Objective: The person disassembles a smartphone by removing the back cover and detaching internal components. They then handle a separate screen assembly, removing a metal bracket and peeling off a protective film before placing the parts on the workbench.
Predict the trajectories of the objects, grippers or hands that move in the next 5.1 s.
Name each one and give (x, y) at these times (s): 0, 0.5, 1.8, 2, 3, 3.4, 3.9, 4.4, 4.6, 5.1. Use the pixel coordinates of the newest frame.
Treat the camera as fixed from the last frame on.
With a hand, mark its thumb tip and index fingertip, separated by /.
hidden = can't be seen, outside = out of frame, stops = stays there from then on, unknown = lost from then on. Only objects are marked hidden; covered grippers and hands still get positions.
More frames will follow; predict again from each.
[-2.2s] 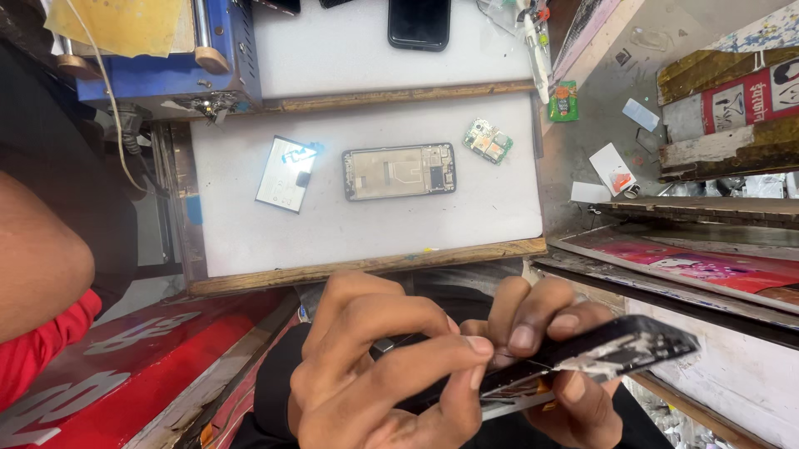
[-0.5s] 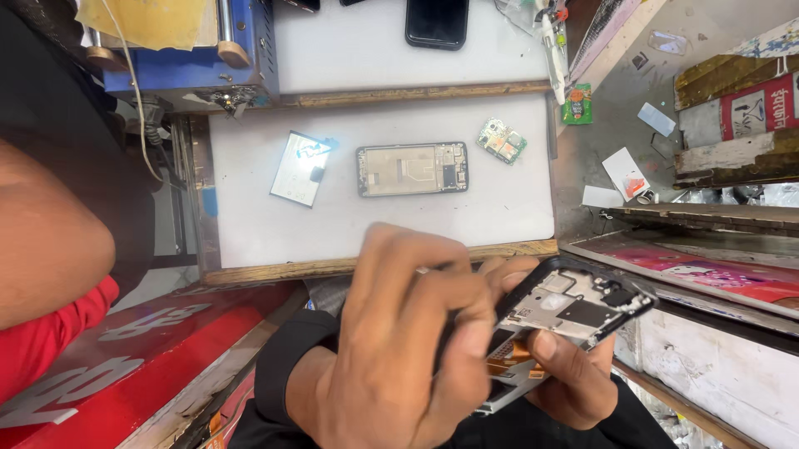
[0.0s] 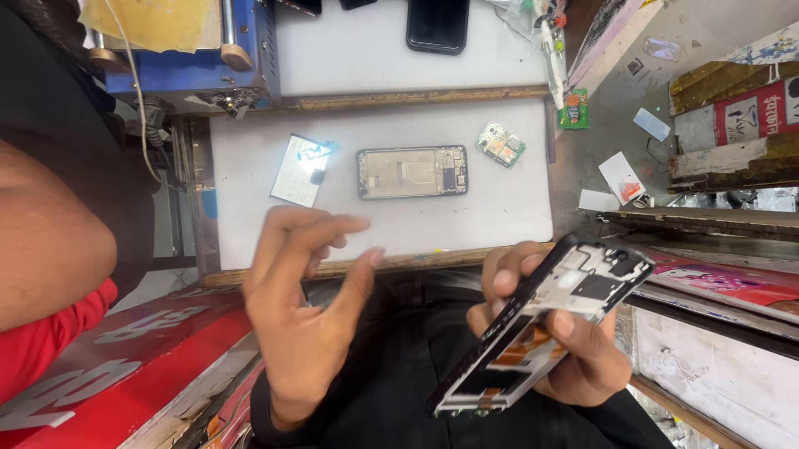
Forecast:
phone chassis with orange ribbon cables: (537, 327) (536, 296) (519, 272) (523, 274) (531, 292) (524, 285) (481, 238) (451, 221) (512, 167) (507, 206)
left hand: (379, 255)/(360, 231) (472, 297)/(461, 272) (485, 248)/(483, 241) (487, 261)/(491, 256) (501, 273)/(489, 258) (498, 273)/(488, 250) (427, 252)/(413, 248) (442, 161)/(423, 123) (358, 147)/(329, 90) (474, 368)/(479, 363)
right hand: (566, 314)/(532, 260) (540, 291)/(512, 242) (512, 271)/(515, 217) (515, 271)/(518, 219) (518, 290)/(520, 251) (522, 290)/(520, 248) (515, 233)/(528, 192) (520, 171)/(411, 202) (605, 157)/(481, 144) (590, 205)/(466, 165)

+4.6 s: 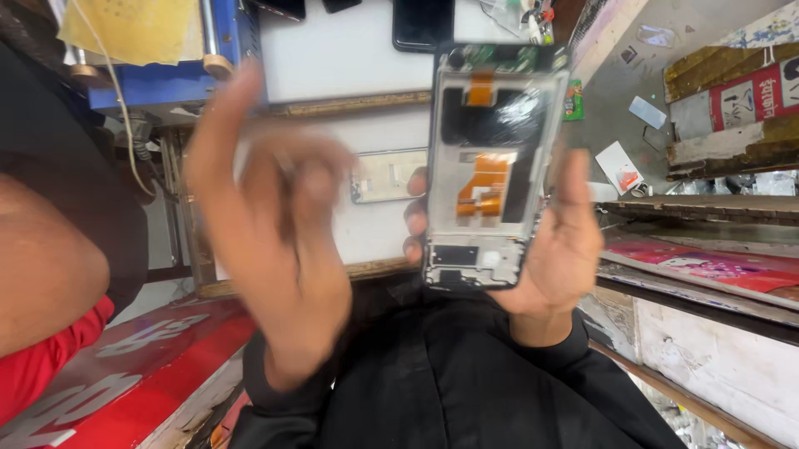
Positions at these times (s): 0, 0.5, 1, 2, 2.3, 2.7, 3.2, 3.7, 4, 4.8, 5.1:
phone chassis with orange ribbon cables: (491, 168) (487, 208) (480, 232) (469, 230) (468, 230) (466, 234) (471, 233) (492, 242) (493, 243) (576, 215) (579, 187)
small metal razor blade: hidden (484, 362) (511, 351) (501, 332) (499, 329) (498, 327) (498, 323) (514, 357) (515, 362) hidden hidden
thin black button flex strip: hidden hidden (547, 290) (533, 280) (531, 280) (528, 281) (531, 284) hidden hidden hidden hidden
left hand: (331, 159)/(297, 105) (460, 373)/(463, 367) (487, 376)/(475, 373) (475, 381)/(473, 340) (486, 371)/(477, 335) (471, 354)/(471, 340) (472, 344)/(482, 334) (485, 393)/(477, 365) (494, 385)/(483, 370) (504, 349)/(492, 349) (440, 273)/(424, 277)
right hand: (582, 153)/(459, 147) (568, 202)/(444, 169) (566, 225)/(430, 194) (547, 217)/(417, 204) (544, 215)/(419, 200) (542, 217)/(420, 204) (542, 218)/(427, 203) (572, 240)/(454, 195) (577, 246)/(463, 193) (652, 265)/(559, 159) (626, 245)/(588, 130)

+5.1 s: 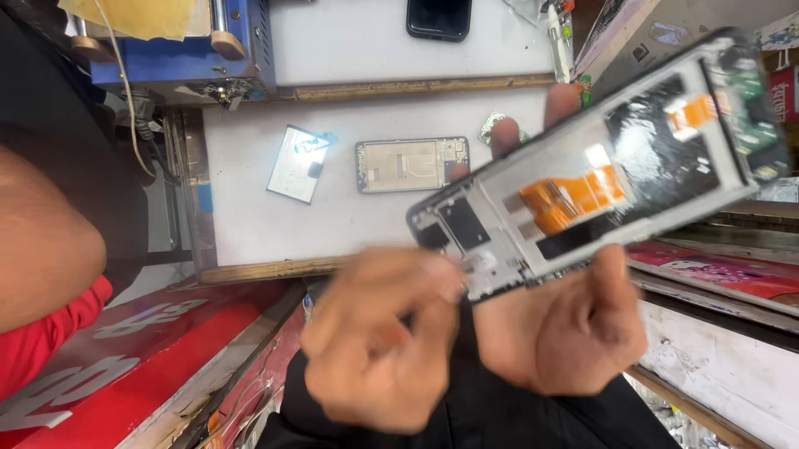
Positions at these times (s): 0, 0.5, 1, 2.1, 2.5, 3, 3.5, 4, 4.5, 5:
phone chassis with orange ribbon cables: (593, 181) (524, 179) (570, 203) (577, 198) (583, 202) (594, 207) (596, 197) (584, 198) (589, 202) (587, 183)
small metal razor blade: hidden hidden (467, 247) (464, 222) (471, 222) (490, 227) (494, 224) (476, 222) (481, 227) (488, 209)
left hand: (447, 265)/(432, 269) (386, 192)/(362, 187) (459, 274)/(451, 280) (452, 240)/(439, 214) (462, 230)/(444, 203) (479, 221)/(467, 208) (480, 222)/(472, 206) (471, 227)/(455, 212) (476, 236)/(458, 218) (483, 215)/(463, 201)
right hand: (643, 240)/(604, 123) (553, 212)/(546, 179) (571, 244)/(593, 180) (565, 244)/(602, 170) (573, 243)/(591, 187) (594, 244)/(597, 192) (590, 239)/(593, 190) (571, 241)/(582, 179) (581, 248)/(582, 193) (576, 233)/(573, 173)

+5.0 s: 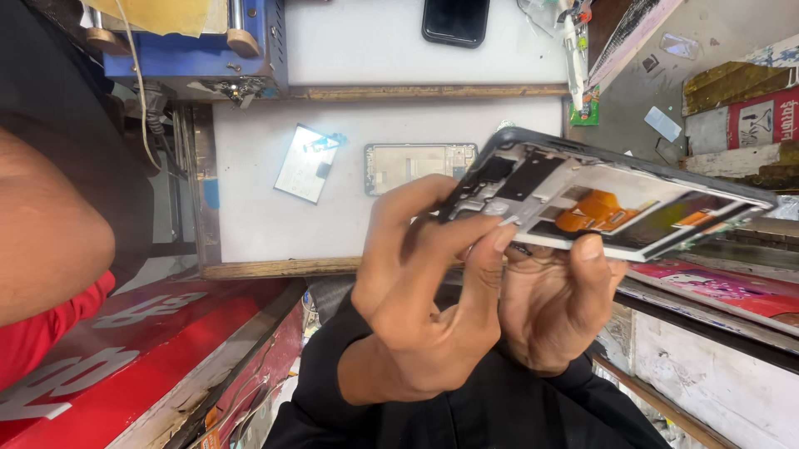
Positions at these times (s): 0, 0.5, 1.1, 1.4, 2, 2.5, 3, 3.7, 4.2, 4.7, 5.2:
phone chassis with orange ribbon cables: (605, 200) (593, 203) (598, 190) (598, 188) (576, 173) (580, 173) (574, 173) (572, 169) (570, 163) stops
small metal razor blade: (507, 222) (495, 226) (506, 218) (504, 213) (492, 183) (496, 188) (490, 187) (467, 183) (485, 218) stops
thin black button flex strip: (519, 249) (513, 253) (517, 242) (516, 238) (501, 219) (504, 219) (499, 216) (499, 217) (509, 226) (519, 235) (519, 236)
left hand: (501, 227)/(483, 212) (497, 230)/(473, 218) (499, 220)/(487, 209) (495, 216)/(485, 202) (484, 184)/(473, 177) (485, 185)/(478, 180) (476, 187)/(476, 173) (459, 195)/(447, 180) (448, 235)/(470, 197) (470, 232)/(473, 210) (475, 234)/(475, 208)
right hand: (592, 249)/(591, 188) (585, 244)/(575, 190) (586, 234)/(571, 194) (583, 234)/(576, 184) (564, 218)/(558, 169) (568, 219)/(560, 172) (560, 213)/(563, 165) (562, 212)/(563, 165) (575, 203)/(594, 174) (585, 203)/(602, 164) (586, 206)/(603, 173)

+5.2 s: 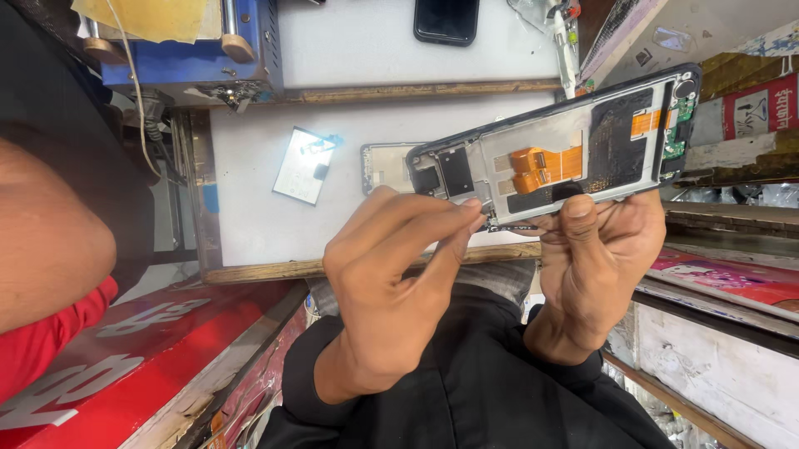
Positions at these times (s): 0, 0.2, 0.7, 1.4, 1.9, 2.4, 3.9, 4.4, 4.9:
phone chassis with orange ribbon cables: (558, 153) (560, 155) (562, 158) (553, 154) (549, 156) (548, 151) (428, 227) (419, 234) (419, 234)
thin black button flex strip: (514, 228) (515, 226) (512, 227) (508, 225) (498, 227) (498, 221) (405, 184) (433, 193) (430, 206)
left hand: (469, 226)/(468, 200) (469, 226)/(471, 200) (479, 218)/(476, 195) (461, 233)/(468, 214) (450, 229)/(456, 214) (477, 222)/(465, 205) (373, 188)/(377, 172) (401, 202)/(414, 185) (404, 223)/(425, 194)
right hand: (579, 196)/(595, 162) (582, 197)/(596, 161) (573, 200)/(598, 160) (566, 197)/(591, 154) (552, 195)/(589, 145) (550, 187)/(577, 141) (446, 233)/(431, 229) (470, 238)/(477, 187) (427, 227)/(426, 215)

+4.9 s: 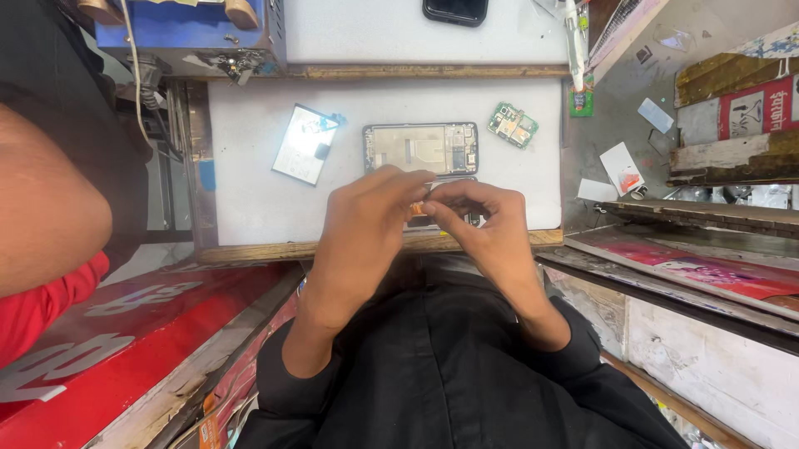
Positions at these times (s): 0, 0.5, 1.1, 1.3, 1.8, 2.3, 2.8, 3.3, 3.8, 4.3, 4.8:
thin black button flex strip: (432, 186) (438, 192) (419, 206) (427, 204) (433, 191) (444, 185) (443, 181) (441, 168) (446, 112) (449, 109) (448, 105)
left hand: (406, 202)/(427, 172) (408, 215)/(434, 183) (336, 179)/(333, 176) (335, 184)/(319, 173) (430, 199)/(423, 182) (430, 202)/(428, 190) (422, 197)/(420, 184) (416, 153)/(417, 145) (427, 110)/(425, 107) (422, 110)/(427, 103) (420, 108)/(427, 101)
right hand: (427, 208)/(426, 196) (436, 219)/(438, 219) (433, 217)/(428, 213) (438, 206)/(420, 188) (444, 177)/(443, 164) (454, 171)/(450, 161) (450, 168)/(439, 167) (468, 170)/(469, 150) (461, 152)/(463, 120) (460, 145)/(458, 114) (458, 143)/(458, 114)

